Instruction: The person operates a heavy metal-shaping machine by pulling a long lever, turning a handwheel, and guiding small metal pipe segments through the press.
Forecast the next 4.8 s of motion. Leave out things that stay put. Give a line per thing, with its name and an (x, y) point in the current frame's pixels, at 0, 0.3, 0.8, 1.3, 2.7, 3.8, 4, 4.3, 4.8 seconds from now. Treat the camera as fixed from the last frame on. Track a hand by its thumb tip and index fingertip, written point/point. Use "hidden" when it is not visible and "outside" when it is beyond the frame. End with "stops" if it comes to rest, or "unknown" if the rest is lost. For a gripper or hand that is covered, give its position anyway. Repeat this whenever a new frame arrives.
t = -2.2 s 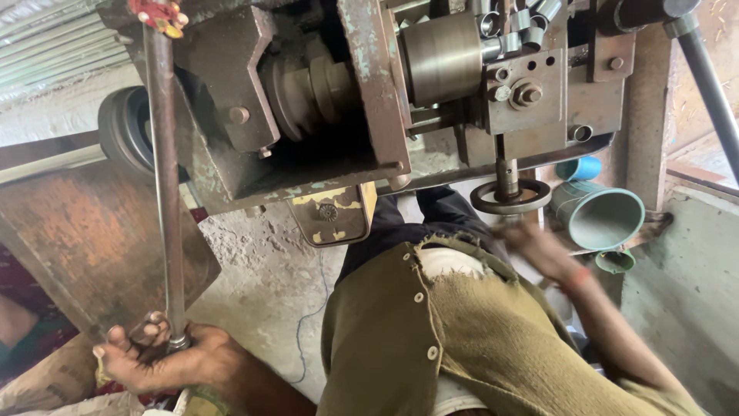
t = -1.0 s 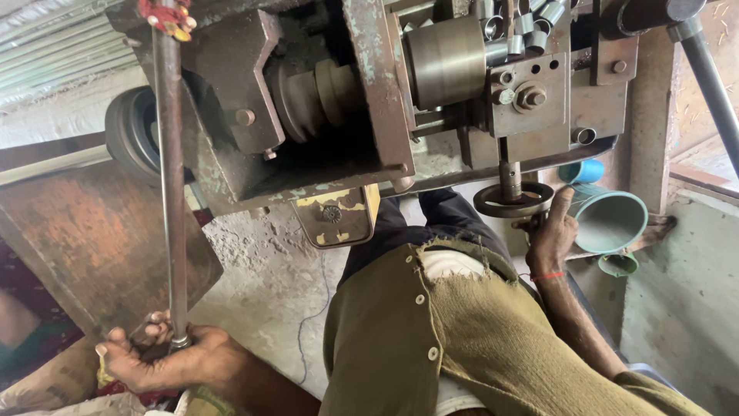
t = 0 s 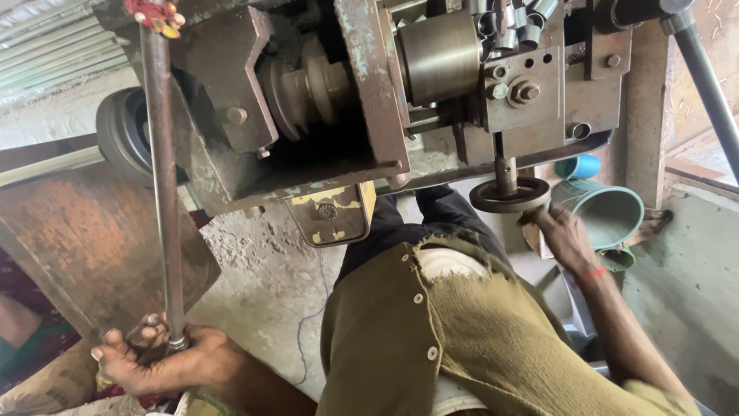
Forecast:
left hand: (112, 364)/(112, 341) (127, 368)/(120, 348) (100, 355)/(115, 342) (105, 354)/(119, 338) (152, 338)/(112, 346) (103, 354)/(120, 336) (106, 358)/(122, 339) (104, 354)/(120, 337) (111, 362)/(132, 336)
right hand: (528, 212)/(517, 219) (500, 202)/(492, 200) (515, 205)/(512, 198) (574, 190)/(531, 201) (490, 206)/(490, 205) (579, 185)/(539, 205) (570, 183)/(539, 215) (481, 205)/(485, 215) (496, 207)/(490, 206)

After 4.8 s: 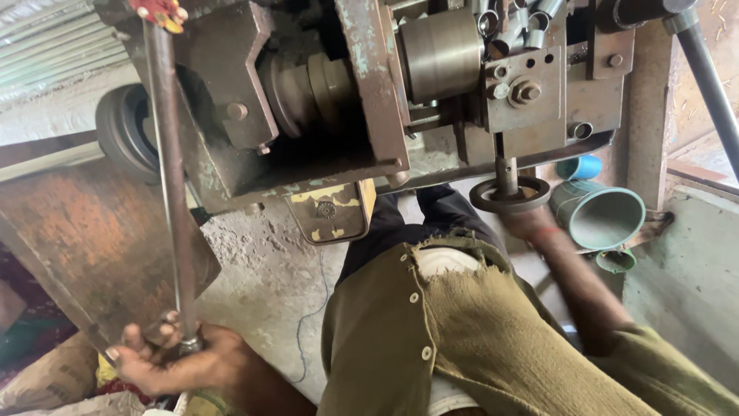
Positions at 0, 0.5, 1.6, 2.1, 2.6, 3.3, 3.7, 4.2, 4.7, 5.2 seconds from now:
left hand: (108, 362)/(129, 336) (95, 357)/(111, 339) (101, 353)/(117, 335) (101, 355)/(121, 334) (100, 355)/(115, 338) stops
right hand: (494, 206)/(489, 204) (520, 207)/(513, 198) (519, 199)/(509, 217) (491, 219)/(484, 218) (492, 220)/(482, 217) (568, 188)/(526, 198) (578, 181)/(540, 209) (518, 202)/(515, 200) (500, 202)/(496, 199) (487, 211)/(486, 206)

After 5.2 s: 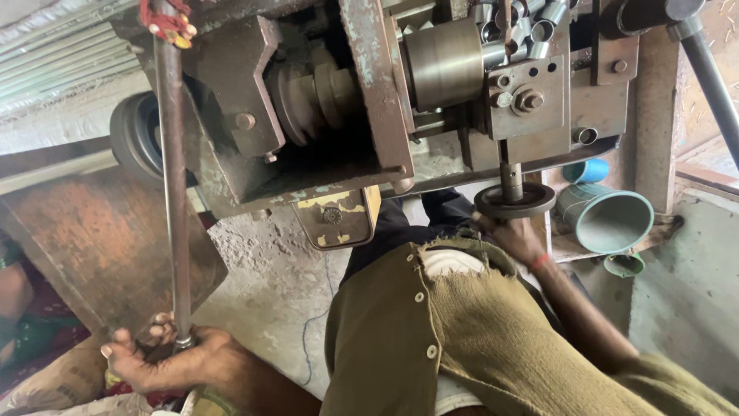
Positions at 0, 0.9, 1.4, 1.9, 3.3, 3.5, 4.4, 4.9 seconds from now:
right hand: (493, 215)/(491, 211) (559, 195)/(532, 221) (530, 226)/(515, 228) (489, 218)/(480, 214) (491, 212)/(491, 220) (505, 206)/(505, 210) (522, 206)/(520, 199) (574, 192)/(533, 200)

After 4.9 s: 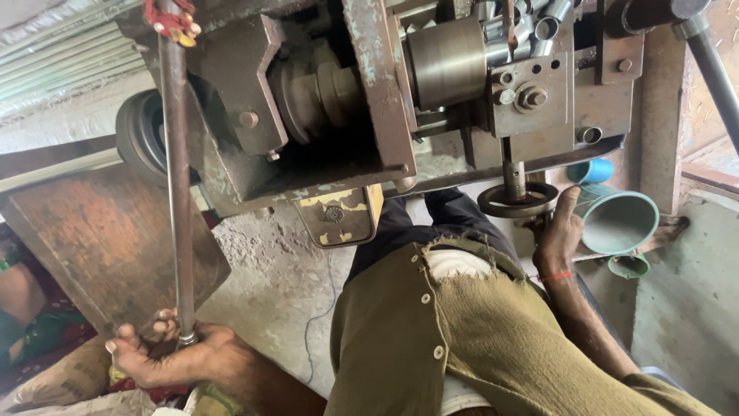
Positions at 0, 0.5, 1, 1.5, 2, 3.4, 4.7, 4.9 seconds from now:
right hand: (576, 191)/(535, 199) (569, 190)/(543, 223) (537, 220)/(524, 224) (485, 214)/(484, 214) (510, 214)/(502, 226) (495, 217)/(497, 220) (582, 190)/(536, 207) (583, 185)/(546, 214)

